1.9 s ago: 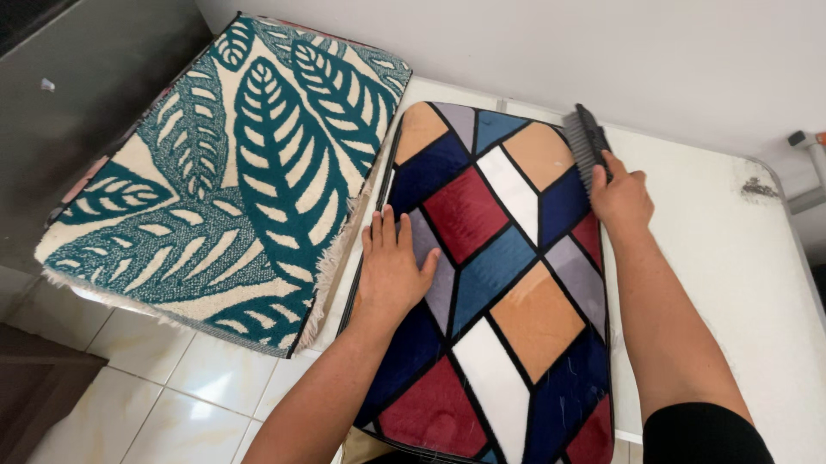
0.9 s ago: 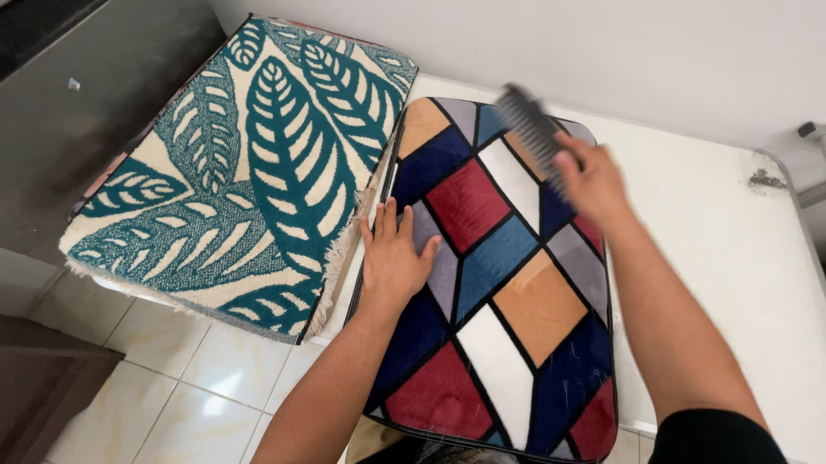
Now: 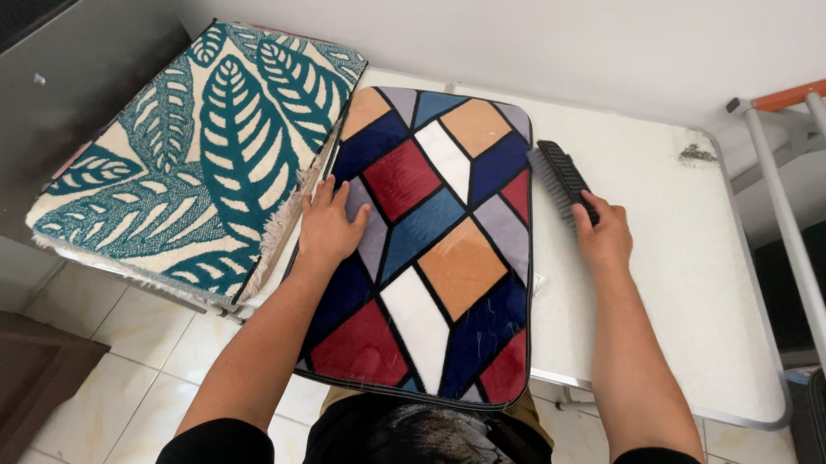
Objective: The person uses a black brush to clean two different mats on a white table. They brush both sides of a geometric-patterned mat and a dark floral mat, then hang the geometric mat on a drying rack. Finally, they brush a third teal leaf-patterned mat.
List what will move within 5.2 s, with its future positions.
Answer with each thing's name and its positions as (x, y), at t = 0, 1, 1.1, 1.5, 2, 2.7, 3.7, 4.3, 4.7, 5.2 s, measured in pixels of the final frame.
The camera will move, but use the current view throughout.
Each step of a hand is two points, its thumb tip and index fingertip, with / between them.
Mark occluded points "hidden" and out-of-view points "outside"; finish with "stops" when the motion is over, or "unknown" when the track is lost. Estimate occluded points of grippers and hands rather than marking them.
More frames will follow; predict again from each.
black brush: (565, 184) (592, 183) (552, 189) (569, 176) (555, 181) (478, 223) (545, 192) (517, 208) (557, 199) (564, 191)
geometric-patterned mat: (423, 229) (436, 192) (438, 194) (437, 188) (430, 185) (427, 188) (434, 189) (429, 187) stops
left hand: (367, 208)/(344, 181) (383, 168)/(362, 144) (383, 169)/(363, 144) (385, 164)/(364, 142) (376, 162)/(360, 142) (374, 162)/(357, 142) (376, 164)/(364, 145) (402, 170)/(401, 167) (429, 223)/(428, 220) (451, 270)/(443, 268)
right hand: (578, 212)/(586, 197) (592, 214)/(605, 197) (569, 223)/(574, 201) (575, 211)/(586, 191) (563, 214)/(573, 194) (507, 255)/(506, 225) (554, 226)/(559, 206) (543, 235)/(548, 212) (567, 225)/(581, 206) (571, 222)/(583, 205)

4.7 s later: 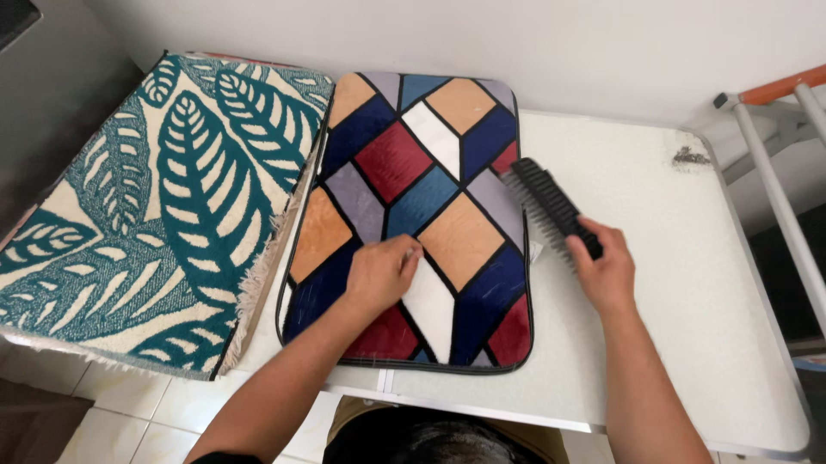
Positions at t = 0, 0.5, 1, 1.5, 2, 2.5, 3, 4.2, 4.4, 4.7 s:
black brush: (552, 209) (560, 203) (553, 206) (566, 206) (539, 223) (532, 252) (508, 297) (571, 229) (645, 248) (696, 299)
geometric-patterned mat: (413, 213) (415, 208) (416, 211) (417, 212) (426, 221) (429, 214) (426, 209) (432, 204) (431, 218) (436, 223)
left hand: (418, 253)/(417, 249) (447, 303)/(439, 303) (465, 334)/(465, 304) (463, 324)/(457, 302) (457, 379)/(433, 291) (398, 282)/(405, 255) (373, 262)/(380, 235) (356, 245)/(329, 214) (340, 228)/(306, 200) (341, 198)/(307, 183)
right hand: (566, 236)/(578, 214) (570, 233)/(581, 213) (560, 237)/(575, 216) (573, 237)/(588, 215) (552, 255)/(558, 228) (544, 287)/(546, 252) (531, 349)/(526, 307) (575, 271)/(588, 244) (628, 286)/(652, 266) (589, 278)/(612, 251)

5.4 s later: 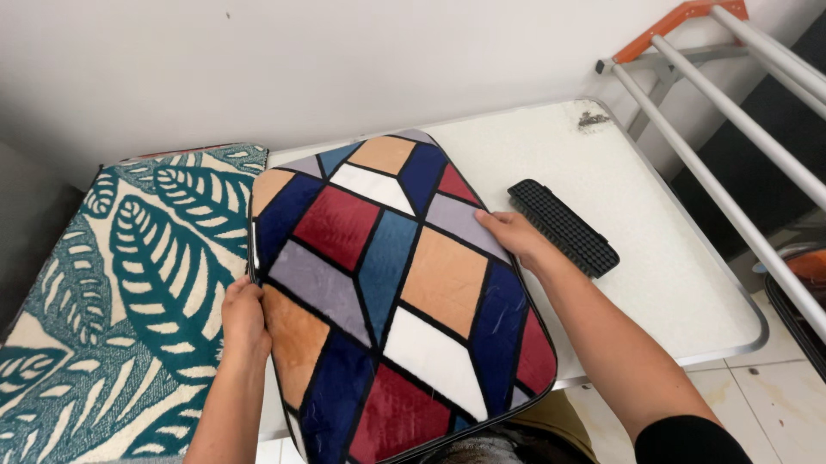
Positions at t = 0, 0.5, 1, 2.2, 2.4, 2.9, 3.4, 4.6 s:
geometric-patterned mat: (386, 273) (372, 226) (373, 247) (392, 251) (385, 252) (378, 250) (433, 251) outside
left hand: (260, 285)/(261, 268) (239, 258)/(207, 208) (243, 272)/(216, 227) (283, 264)/(241, 220) (273, 250)/(233, 226) (243, 255)/(226, 240) (292, 304)/(289, 274) outside
right hand: (474, 211)/(477, 220) (490, 203)/(495, 179) (502, 221)/(510, 161) (524, 202)/(545, 164) (489, 216)/(531, 152) (495, 262)/(505, 205) (576, 268)/(587, 231) outside

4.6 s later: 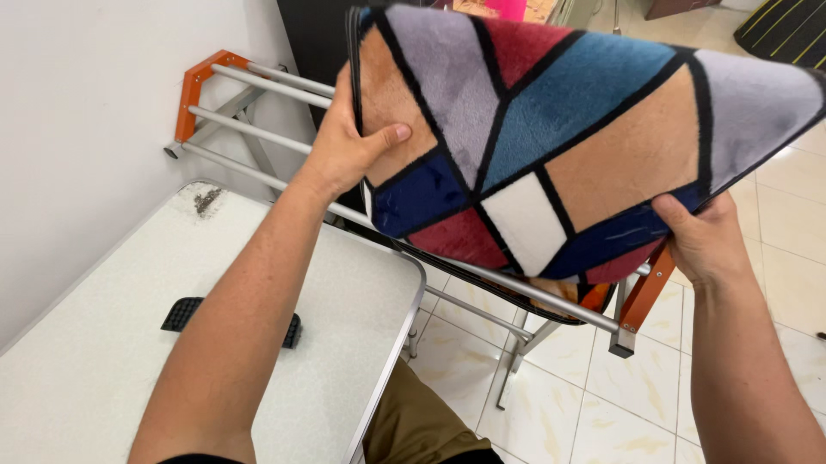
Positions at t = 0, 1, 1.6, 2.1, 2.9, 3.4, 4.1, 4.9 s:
geometric-patterned mat: (568, 135) (525, 194) (506, 228) (502, 226) (510, 229) (515, 226) (514, 226) (508, 225)
left hand: (413, 132)/(373, 52) (408, 179)/(385, 141) (435, 223)/(439, 161) (434, 219)/(442, 160) (442, 224)/(456, 162) (444, 217)/(459, 158) (485, 223)/(468, 167) (481, 229)/(488, 168)
right hand: (658, 198)/(663, 159) (650, 212)/(697, 150) (601, 235)/(601, 206) (591, 262)/(597, 200) (578, 251)/(597, 205) (581, 245)/(609, 200) (584, 243)/(611, 201) (580, 145)/(602, 96)

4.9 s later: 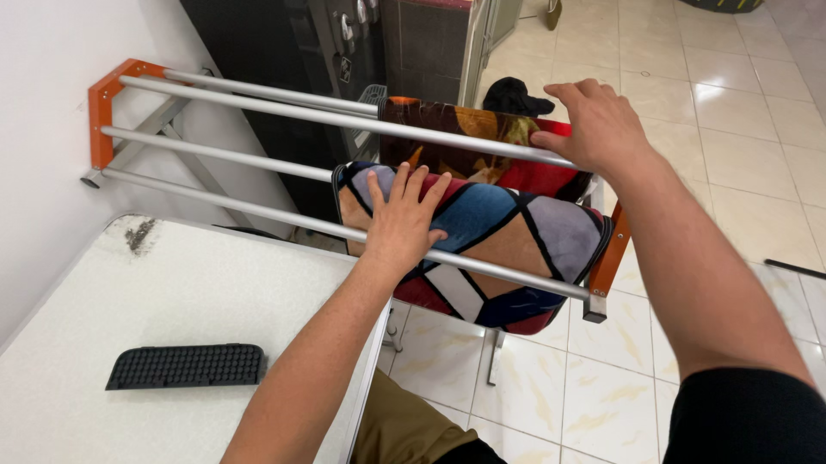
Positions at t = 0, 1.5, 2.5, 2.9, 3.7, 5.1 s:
geometric-patterned mat: (471, 232) (471, 242) (473, 245) (462, 259) hidden hidden
left hand: (444, 238)/(445, 174) (439, 234)/(444, 192) (443, 243)/(449, 190) (422, 273)/(413, 212) outside outside
right hand: (537, 141)/(555, 89) (540, 166)/(554, 144) (549, 173)/(559, 145) (493, 154)/(502, 108) outside outside

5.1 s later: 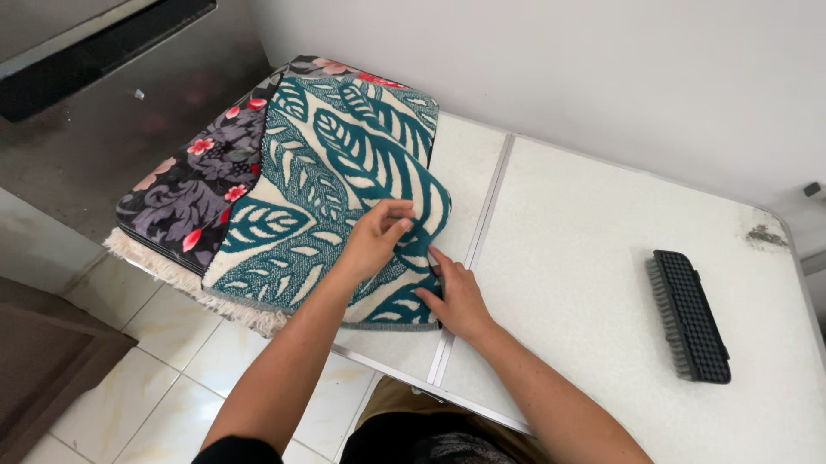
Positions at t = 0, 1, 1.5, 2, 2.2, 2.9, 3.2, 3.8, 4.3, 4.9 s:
teal leaf-patterned mat: (336, 206) (395, 172) (548, 201) (649, 103) (578, 218) (576, 197) (624, 111) (501, 252) (482, 235) (517, 132)
left hand: (408, 219)/(409, 206) (254, 149)/(250, 109) outside outside (410, 168)/(408, 140) (485, 115)/(480, 107) outside/(473, 1) (372, 305)/(368, 287) (384, 235)/(390, 229) (359, 109)/(360, 102)
right hand: (418, 298)/(430, 253) (563, 192)/(560, 174) outside outside (796, 319)/(793, 291) (740, 194)/(733, 182) outside (587, 394)/(579, 390) (571, 298)/(556, 293) (711, 191)/(711, 169)

